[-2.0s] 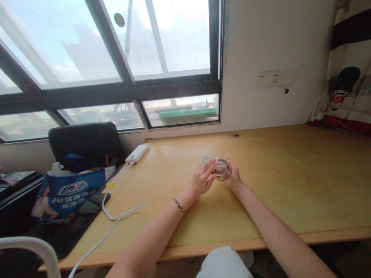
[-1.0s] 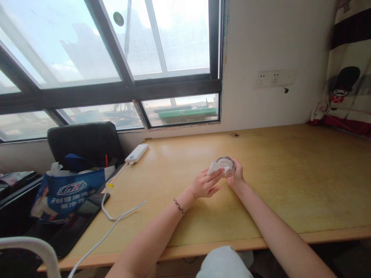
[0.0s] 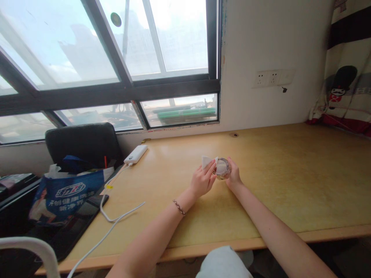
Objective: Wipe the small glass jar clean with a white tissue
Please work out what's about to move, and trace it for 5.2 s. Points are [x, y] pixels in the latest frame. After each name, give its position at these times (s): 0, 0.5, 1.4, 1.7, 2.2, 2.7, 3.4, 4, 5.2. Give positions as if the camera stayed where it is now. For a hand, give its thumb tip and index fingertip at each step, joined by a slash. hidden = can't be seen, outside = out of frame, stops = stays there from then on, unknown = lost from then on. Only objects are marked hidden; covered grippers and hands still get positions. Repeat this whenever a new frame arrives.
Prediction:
small clear glass jar: [222, 168] [228, 164] [220, 173] [218, 172] [224, 165] [220, 170] [220, 177] [222, 168] [221, 169]
left hand: [215, 177]/[218, 164] [221, 182]/[220, 165] [217, 178]/[221, 165] [213, 172]/[215, 161] [213, 174]/[217, 164] [210, 171]/[214, 163] [216, 180]/[222, 168] [216, 176]/[219, 166] [209, 171]/[214, 161]
right hand: [228, 158]/[222, 160] [235, 157]/[229, 156] [219, 163]/[216, 167] [223, 161]/[219, 164] [232, 158]/[227, 158] [224, 160]/[218, 162] [218, 163]/[214, 167] [226, 159]/[221, 162] [227, 159]/[223, 162]

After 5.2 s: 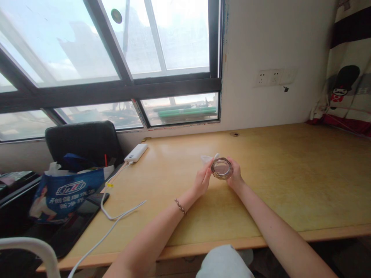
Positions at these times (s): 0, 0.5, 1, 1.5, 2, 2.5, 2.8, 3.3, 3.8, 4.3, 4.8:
small clear glass jar: [222, 168] [226, 161] [225, 161] [216, 165] [218, 171] [221, 166] [217, 167] [215, 165] [214, 162] stops
white tissue: [208, 160] [208, 160] [216, 165] [223, 169] [205, 160] [216, 173] [215, 175] [211, 172] [210, 174] stops
left hand: [210, 170]/[215, 160] [222, 180]/[216, 161] [230, 191]/[225, 165] [233, 189]/[232, 169] [215, 168]/[216, 161] [210, 164]/[223, 168] [210, 165]/[220, 166] [210, 166]/[213, 164] [208, 163]/[214, 164] [212, 165]/[213, 169] [211, 165]/[212, 170]
right hand: [228, 158]/[224, 161] [234, 157]/[225, 156] [234, 158]/[224, 157] [229, 156]/[220, 160] [222, 160]/[217, 160] [216, 168]/[220, 156] [213, 173]/[216, 156] [211, 174]/[217, 154] [212, 171]/[218, 153] [211, 170]/[216, 154] [211, 170]/[213, 170]

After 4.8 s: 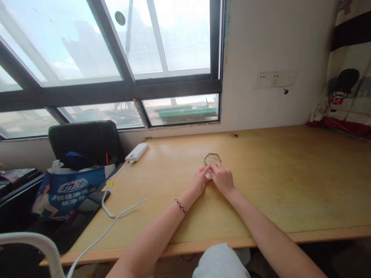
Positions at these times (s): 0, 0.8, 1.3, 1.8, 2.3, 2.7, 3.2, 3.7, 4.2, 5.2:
small clear glass jar: [212, 161] [266, 144] stops
white tissue: [209, 175] [212, 172] [211, 171] [211, 172] [211, 174] [215, 175] [215, 173] [212, 173] [212, 188] [215, 183]
left hand: [209, 166]/[211, 170] [211, 169]/[213, 169] [213, 173]/[213, 168] [211, 172]/[211, 166] [209, 169]/[214, 173] [208, 170]/[216, 177] [211, 173]/[213, 174] [205, 167]/[205, 165] [206, 168]/[213, 172] [204, 167]/[208, 173]
right hand: [210, 171]/[212, 170] [268, 150]/[269, 148] [265, 149]/[265, 147] unknown

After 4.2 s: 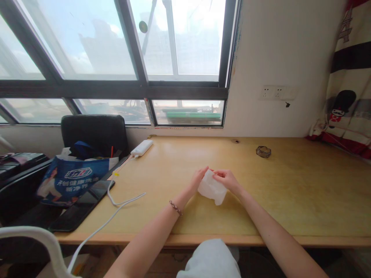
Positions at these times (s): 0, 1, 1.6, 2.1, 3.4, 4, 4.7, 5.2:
white tissue: [212, 187] [215, 183] [217, 179] [215, 176] [212, 172] [214, 174] [217, 173] [221, 171]
left hand: [208, 168]/[214, 173] [206, 167]/[209, 173] [208, 168]/[209, 170] [212, 175]/[214, 174] [213, 177]/[213, 169] [210, 174]/[212, 172] [206, 178]/[207, 178] [210, 181]/[212, 182]
right hand: [214, 176]/[211, 175] [220, 170]/[218, 173] [225, 166]/[221, 169] [222, 167]/[220, 163] [221, 171]/[222, 163] [221, 173]/[218, 171] [226, 171]/[225, 171] [230, 164]/[232, 158]

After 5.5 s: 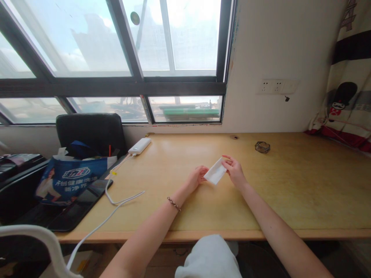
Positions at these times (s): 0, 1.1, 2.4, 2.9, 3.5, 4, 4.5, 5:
white tissue: [216, 172] [213, 171] [209, 169] [210, 169] [216, 170] [220, 161] [215, 162] [214, 163]
left hand: [207, 169]/[210, 172] [214, 177]/[218, 174] [209, 169]/[209, 167] [211, 170]/[205, 158] [214, 176]/[217, 173] [216, 179]/[218, 176] [216, 184]/[217, 164] [211, 170]/[214, 165]
right hand: [223, 162]/[223, 156] [219, 164]/[210, 162] [217, 168]/[214, 157] [215, 170]/[208, 163] [223, 160]/[216, 157] [230, 157]/[227, 151] [228, 158]/[222, 152] [224, 162]/[222, 157]

